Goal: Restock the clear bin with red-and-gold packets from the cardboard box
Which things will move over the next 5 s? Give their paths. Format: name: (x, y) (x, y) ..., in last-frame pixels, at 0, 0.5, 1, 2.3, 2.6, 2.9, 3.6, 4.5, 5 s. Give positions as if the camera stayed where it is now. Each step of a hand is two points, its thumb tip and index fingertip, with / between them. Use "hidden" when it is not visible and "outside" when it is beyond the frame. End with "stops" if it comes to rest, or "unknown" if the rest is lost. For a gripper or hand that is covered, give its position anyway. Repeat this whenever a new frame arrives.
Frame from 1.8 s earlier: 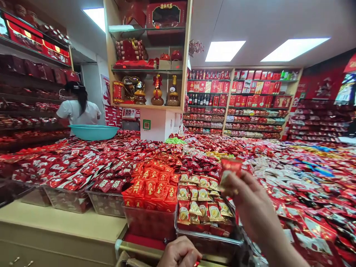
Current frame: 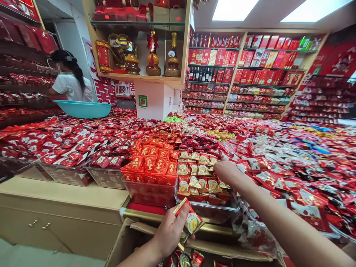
red-and-gold candy packet: (224, 182) (216, 170) (225, 184) stops
red-and-gold candy packet: (189, 219) (189, 219) (188, 218) (188, 218) (192, 221) (199, 221) (214, 215) (213, 209) (193, 232)
left hand: (189, 204)/(192, 221) (186, 202)/(191, 220) (183, 198)/(197, 212) (192, 221)/(192, 196) (201, 231)/(196, 204) (205, 237)/(202, 215) (183, 198)/(186, 201) (184, 190)/(188, 192) (196, 245)/(198, 228)
right hand: (220, 168)/(218, 174) (221, 173)/(217, 179) (197, 226)/(190, 217) (208, 192)/(205, 195) (198, 221)/(197, 219) (206, 220)/(208, 226) (224, 211)/(224, 211) (223, 209)/(224, 206) (199, 236)/(196, 228)

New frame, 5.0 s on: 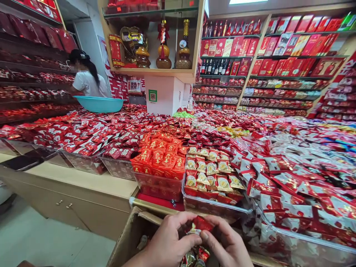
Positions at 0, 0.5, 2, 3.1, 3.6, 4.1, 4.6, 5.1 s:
red-and-gold candy packet: hidden hidden hidden hidden hidden (209, 209) (212, 199) (215, 203)
red-and-gold candy packet: hidden hidden hidden hidden hidden hidden (206, 217) (202, 223)
left hand: (202, 239)/(204, 223) (196, 232)/(198, 216) (195, 220)/(200, 201) (194, 217)/(199, 218) (193, 227)/(200, 222) (208, 239)/(208, 183) (208, 206)/(203, 176) (205, 192)/(209, 190)
right hand: (204, 231)/(202, 222) (207, 191)/(203, 186) (200, 157)/(200, 158) unknown

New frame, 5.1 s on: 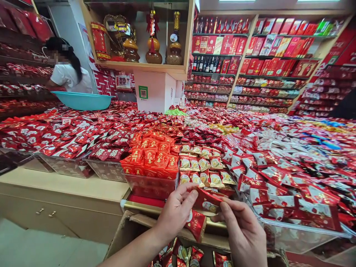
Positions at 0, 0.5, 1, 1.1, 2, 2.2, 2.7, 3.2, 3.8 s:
red-and-gold candy packet: (208, 202) (200, 200) (200, 201) (195, 197) (193, 195) (193, 194) (193, 191) (213, 160) hidden
red-and-gold candy packet: (196, 224) (198, 231) (196, 230) (193, 227) (192, 220) (192, 218) (191, 222) (190, 224) (193, 228)
left hand: (198, 192)/(202, 189) (201, 199)/(193, 174) (204, 211)/(194, 180) (198, 200)/(191, 177) (196, 198)/(192, 179) (195, 195)/(191, 177) (192, 193)/(188, 175) (192, 195)/(191, 176) (196, 204)/(198, 183)
right hand: (221, 208)/(220, 203) (211, 215)/(211, 205) (214, 206)/(214, 210) (216, 185)/(215, 181) (204, 162)/(201, 163) (201, 164)/(201, 164) (194, 170)/(192, 166) (211, 153)/(213, 155) (206, 169)/(201, 164)

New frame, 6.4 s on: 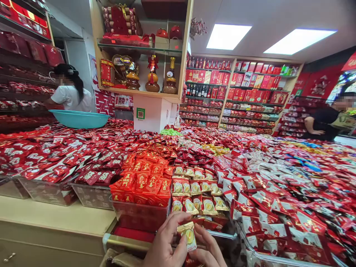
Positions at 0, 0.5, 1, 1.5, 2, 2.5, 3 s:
red-and-gold candy packet: (188, 236) (192, 237) (196, 243) (195, 241) (196, 231) (202, 226) hidden
left hand: (185, 239)/(192, 218) (190, 242)/(191, 217) (194, 238)/(188, 212) (192, 232)/(189, 215) (193, 232)/(187, 237) (192, 237)/(191, 259) (198, 257)/outside

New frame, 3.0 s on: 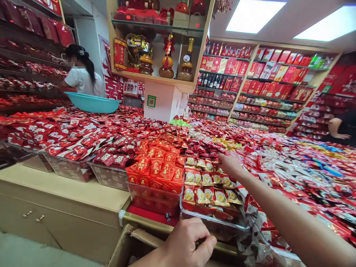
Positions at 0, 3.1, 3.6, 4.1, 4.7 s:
handful of red-and-gold candy packets: hidden (223, 236) (212, 237) (208, 234) (209, 234)
left hand: (213, 240)/(211, 254) outside/(225, 219) (222, 240)/(216, 224) (222, 235)/(212, 221) (223, 237)/(219, 222)

